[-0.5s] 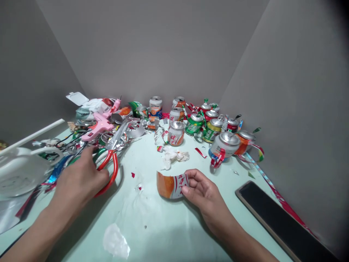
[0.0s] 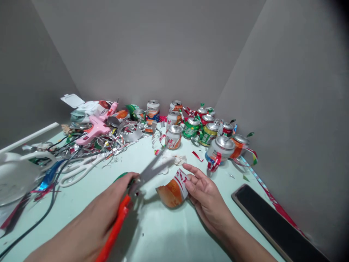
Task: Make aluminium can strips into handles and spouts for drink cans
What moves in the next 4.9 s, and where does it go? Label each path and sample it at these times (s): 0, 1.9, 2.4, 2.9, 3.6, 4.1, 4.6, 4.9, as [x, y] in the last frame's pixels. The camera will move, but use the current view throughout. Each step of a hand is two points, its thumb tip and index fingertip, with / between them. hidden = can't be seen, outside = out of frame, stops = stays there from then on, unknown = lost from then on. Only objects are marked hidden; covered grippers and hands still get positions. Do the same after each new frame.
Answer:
curved aluminium can sheet: [173, 191] [175, 188] [175, 189] [175, 176] [166, 191] [160, 202] [162, 206] [165, 206]
scissors with red and green handles: [129, 196] [133, 200] [118, 183] [106, 170] [106, 165] stops
left hand: [126, 201]/[131, 176] [132, 208]/[145, 182] unknown
right hand: [185, 180]/[184, 166] [188, 173]/[188, 160] [189, 173]/[189, 160] [188, 169]/[192, 161] unknown

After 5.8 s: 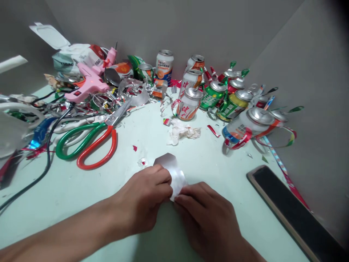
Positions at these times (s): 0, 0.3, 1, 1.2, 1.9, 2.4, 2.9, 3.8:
curved aluminium can sheet: [173, 175] [176, 175] [179, 172] [178, 172] [177, 162] [178, 164] [180, 168] [177, 178]
left hand: [160, 194]/[168, 204] [165, 192]/[166, 204] [162, 194]/[164, 202] [160, 195]/[163, 200] [167, 176]/[166, 177] [166, 176]/[165, 178] [169, 173]/[166, 178] [219, 261]/outside
right hand: [184, 202]/[174, 203] [183, 201]/[177, 204] [184, 200]/[183, 208] [182, 201]/[184, 208] [180, 181]/[177, 181] [182, 195]/[177, 195] [295, 78]/[306, 86] unknown

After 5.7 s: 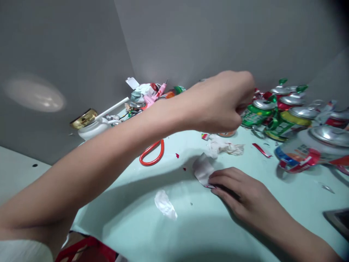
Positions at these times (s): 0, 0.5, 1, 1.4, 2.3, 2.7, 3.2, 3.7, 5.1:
curved aluminium can sheet: [204, 172] [203, 170] [217, 165] [215, 165] [221, 168] [223, 168] [220, 167] [220, 167] [223, 169]
left hand: [226, 106]/[223, 122] [214, 104]/[215, 119] [204, 187]/[213, 191] [202, 187]/[211, 193] [208, 192]/[213, 197] [212, 187]/[215, 196] [203, 191]/[212, 196] [202, 192]/[211, 196] [209, 182]/[206, 185]
right hand: [216, 187]/[208, 183] [218, 189]/[207, 182] [226, 190]/[220, 182] [226, 191]/[214, 191] [232, 194]/[221, 196] [233, 193]/[224, 198] [233, 191]/[227, 198] [234, 192]/[228, 198] [229, 188]/[227, 184]

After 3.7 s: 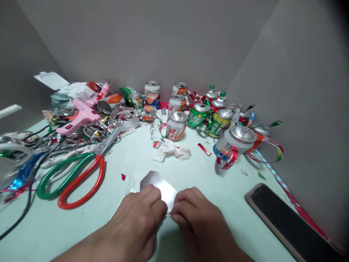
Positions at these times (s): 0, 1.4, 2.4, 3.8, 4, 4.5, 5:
curved aluminium can sheet: [163, 190] [167, 190] [164, 197] [167, 191] stops
left hand: [151, 223]/[161, 224] [159, 206]/[156, 209] [161, 195]/[156, 202] [162, 215]/[161, 216] [162, 213]/[162, 222] [160, 210]/[158, 220] [157, 210]/[157, 216]
right hand: [181, 212]/[176, 222] [178, 205]/[176, 203] [176, 222]/[174, 227] [181, 208]/[175, 211] [181, 209]/[177, 215] [175, 206]/[176, 213] [173, 203]/[176, 210]

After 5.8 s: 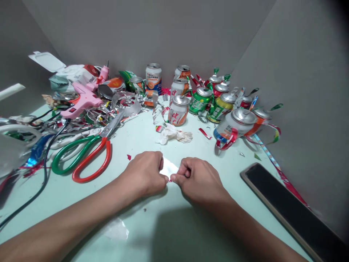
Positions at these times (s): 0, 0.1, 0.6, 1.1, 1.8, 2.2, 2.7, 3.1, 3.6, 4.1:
curved aluminium can sheet: [168, 168] [168, 168] [170, 169] [169, 168] [169, 170] [168, 167] [165, 162] stops
left hand: [163, 177]/[158, 172] [163, 178]/[158, 174] [164, 177]/[159, 177] [163, 177]/[158, 177] [165, 174]/[158, 173] [161, 177]/[156, 180] [157, 184]/[160, 187] [156, 186]/[162, 187] [163, 178]/[163, 182] [163, 180]/[166, 182]
right hand: [174, 175]/[181, 180] [174, 175]/[181, 180] [180, 173]/[179, 172] [187, 192]/[172, 188] [186, 199]/[172, 192] [184, 196]/[173, 195] [186, 191]/[174, 189] [183, 184]/[173, 188] [182, 178]/[172, 180] [182, 177]/[174, 178]

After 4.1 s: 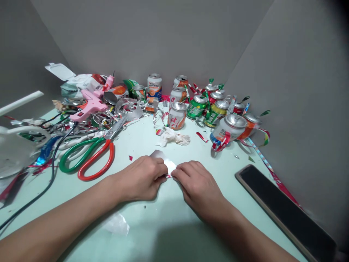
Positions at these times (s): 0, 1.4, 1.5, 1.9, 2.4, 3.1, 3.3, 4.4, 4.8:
left hand: [163, 179]/[166, 182] [156, 189]/[161, 188] [158, 190]/[160, 190] [164, 184]/[162, 190] [157, 184]/[160, 186] [162, 174]/[157, 182] [162, 173]/[157, 181] [163, 172]/[160, 181] [164, 171]/[158, 182]
right hand: [180, 176]/[172, 178] [181, 180]/[174, 183] [180, 182]/[174, 185] [181, 179]/[178, 187] [177, 178]/[176, 183] [175, 175]/[180, 180] [176, 175]/[182, 180] [175, 173]/[182, 178] [174, 174]/[185, 172]

